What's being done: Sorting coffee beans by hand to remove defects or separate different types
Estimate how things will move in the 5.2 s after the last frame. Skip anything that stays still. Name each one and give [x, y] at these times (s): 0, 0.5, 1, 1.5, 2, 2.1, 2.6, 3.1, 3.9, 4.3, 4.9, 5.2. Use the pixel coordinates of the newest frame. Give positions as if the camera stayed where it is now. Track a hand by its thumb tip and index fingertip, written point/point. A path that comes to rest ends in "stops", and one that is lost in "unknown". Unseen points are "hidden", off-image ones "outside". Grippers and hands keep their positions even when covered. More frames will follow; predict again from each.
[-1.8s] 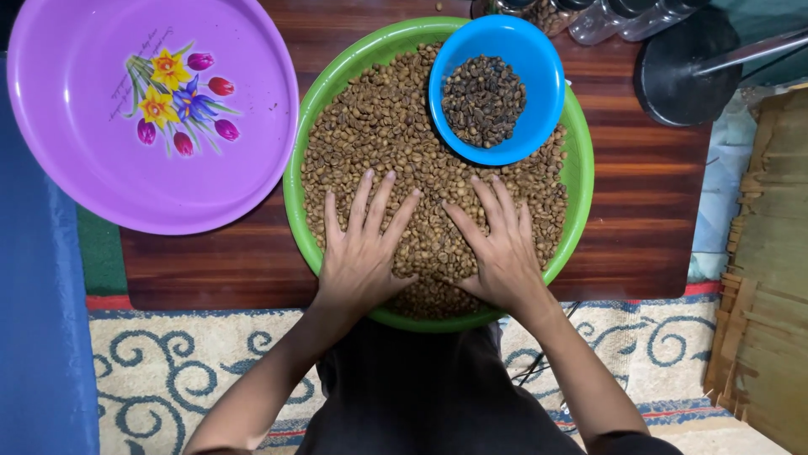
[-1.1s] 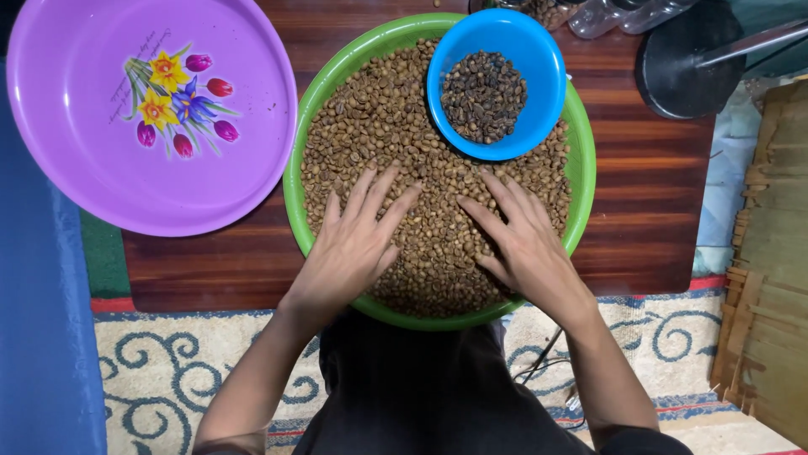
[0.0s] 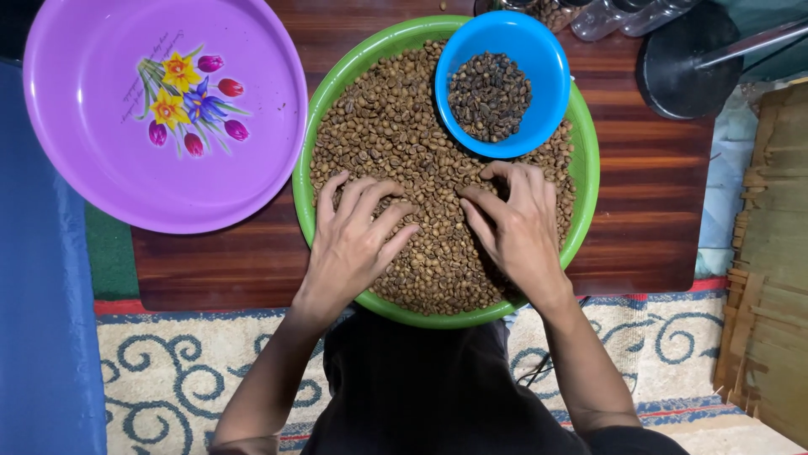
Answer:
dark coffee bean: hidden hidden hidden hidden hidden [476, 179] [503, 126] hidden hidden hidden hidden hidden
brown coffee bean: hidden hidden hidden hidden hidden hidden hidden [463, 223] [446, 206] [495, 137] [485, 122] hidden
left hand: [416, 228]/[412, 210] [412, 226]/[408, 210] [424, 222]/[421, 211] [422, 206]/[417, 193] [427, 208]/[424, 193] [427, 212]/[426, 197] [456, 233]/[458, 217] [461, 230]/[465, 218] [437, 209]/[444, 200] [382, 187]/[387, 174] [385, 187]/[384, 174] [409, 183]/[405, 175]
right hand: [464, 203]/[467, 200] [452, 206]/[459, 198] [461, 207]/[470, 197] [472, 210]/[469, 202] [480, 205]/[472, 183] [486, 204]/[477, 180] [502, 132]/[511, 115] [508, 148]/[508, 122] [455, 208]/[450, 199] [502, 137]/[500, 131] [489, 125]/[494, 121] [486, 169]/[486, 160]

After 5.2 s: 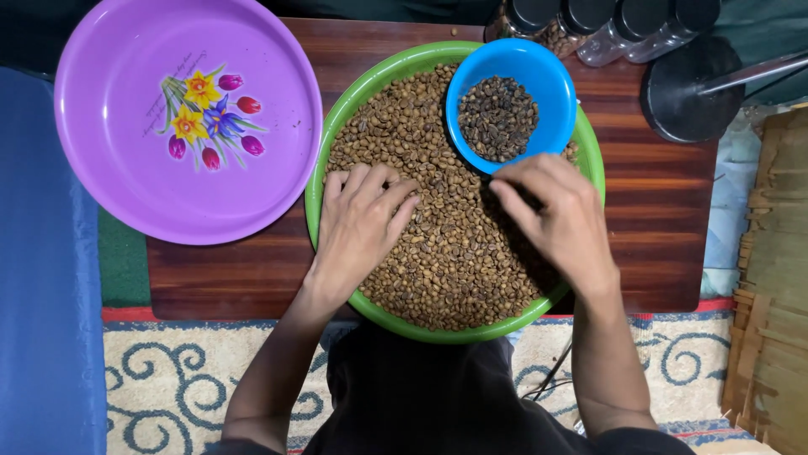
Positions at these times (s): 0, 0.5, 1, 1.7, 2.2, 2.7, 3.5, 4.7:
brown coffee bean: hidden hidden [445, 183] [469, 222] [519, 139] hidden hidden hidden
left hand: [417, 201]/[414, 192] [428, 200]/[425, 193] [444, 189]/[439, 183] [466, 227]/[467, 221] [467, 255]/[457, 224] [473, 294]/[488, 270] [446, 258]/[430, 200] [400, 226]/[400, 210]
right hand: [493, 188]/[493, 179] [467, 202]/[470, 198] [484, 207]/[482, 196] [472, 226]/[469, 219] [519, 144]/[526, 135] [511, 159]/[512, 153] [469, 280]/[480, 202] [446, 220]/[449, 210]

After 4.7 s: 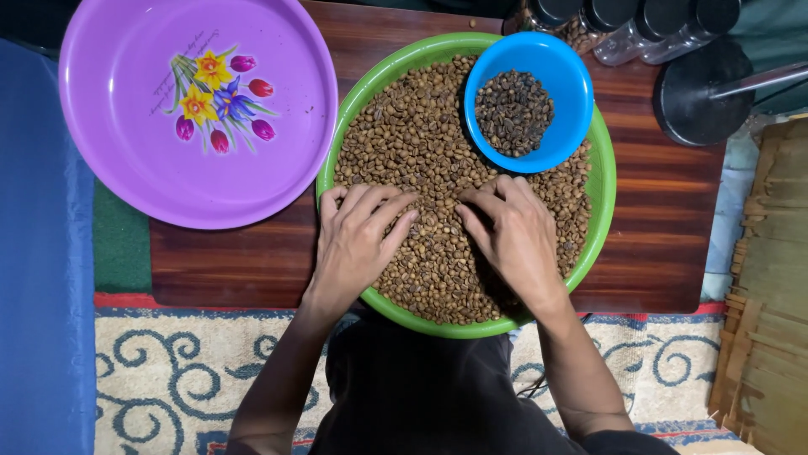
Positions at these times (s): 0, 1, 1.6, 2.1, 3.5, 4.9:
dark coffee bean: hidden [516, 166] [522, 129] hidden hidden hidden
left hand: [416, 216]/[416, 199] [435, 199]/[432, 185] [479, 260]/[477, 220] [423, 264]/[427, 238] [424, 188]/[424, 185] [424, 224]/[432, 204]
right hand: [462, 210]/[465, 201] [518, 168]/[520, 162] [524, 135]/[525, 128] [440, 264]/[435, 232] [469, 246]/[467, 229] [473, 250]/[464, 212]

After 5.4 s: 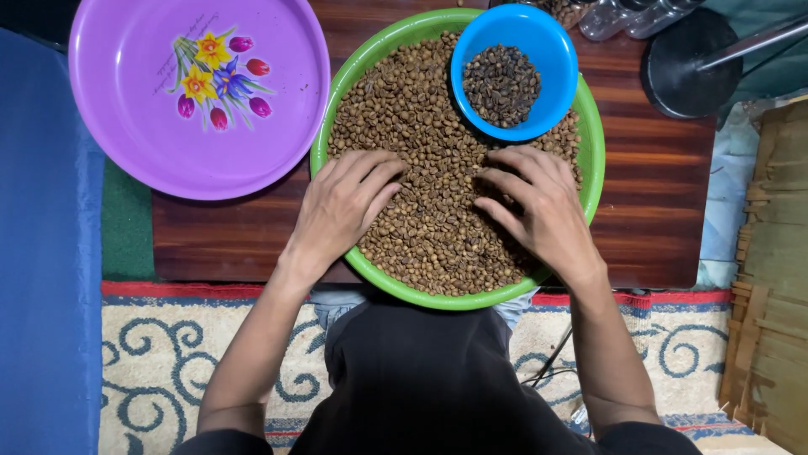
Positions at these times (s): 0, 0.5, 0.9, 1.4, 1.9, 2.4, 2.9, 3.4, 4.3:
left hand: [399, 188]/[405, 166] [394, 221]/[394, 209] [417, 242]/[409, 220] [412, 227]/[410, 211] [420, 245]/[416, 238] [433, 236]/[432, 231] [437, 228]/[437, 225] stops
right hand: [479, 204]/[481, 176] [438, 221]/[433, 206] [431, 241]/[431, 226] [482, 245]/[476, 225] [472, 271]/[465, 243] [464, 243]/[463, 230] [460, 236]/[462, 223] [454, 237]/[456, 225] [452, 233]/[451, 224]

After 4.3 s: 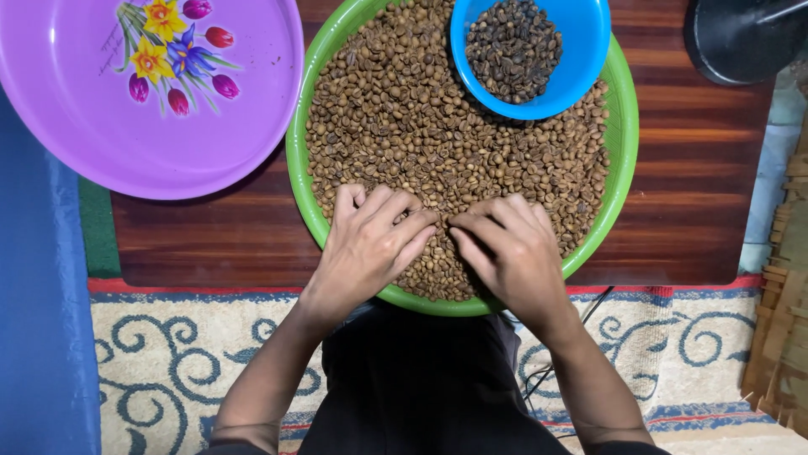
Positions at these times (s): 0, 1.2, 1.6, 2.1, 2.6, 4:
dark coffee bean: [449, 226] [528, 81] hidden hidden hidden hidden
dark coffee bean: hidden hidden [478, 216] [482, 215] [541, 67] hidden
left hand: [434, 228]/[434, 224] [454, 221]/[445, 222] [475, 222]/[477, 213] [475, 219]/[480, 213] [486, 274]/[486, 228] [474, 224]/[473, 211]
right hand: [452, 234]/[451, 223] [528, 82]/[531, 76] [507, 205]/[512, 187] [489, 215]/[485, 210] [540, 65]/[555, 60] [500, 248]/[493, 222]

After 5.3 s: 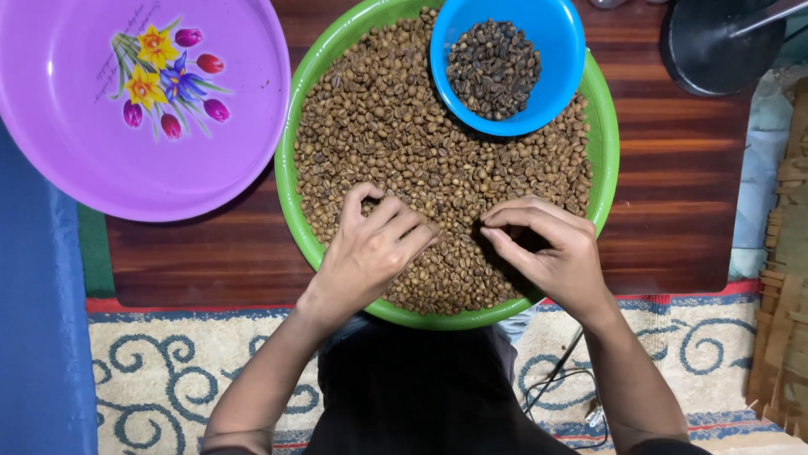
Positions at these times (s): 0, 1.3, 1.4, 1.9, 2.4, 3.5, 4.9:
left hand: [430, 239]/[430, 233] [474, 260]/[476, 216] [496, 292]/[508, 207] [457, 243]/[457, 187] [397, 206]/[406, 167] [502, 288]/[505, 212] [414, 233]/[417, 199]
right hand: [484, 229]/[482, 227] [550, 206]/[552, 160] [542, 233]/[550, 165] [494, 229]/[489, 170] [468, 243]/[425, 195] [530, 207]/[528, 178] [470, 191]/[472, 178]

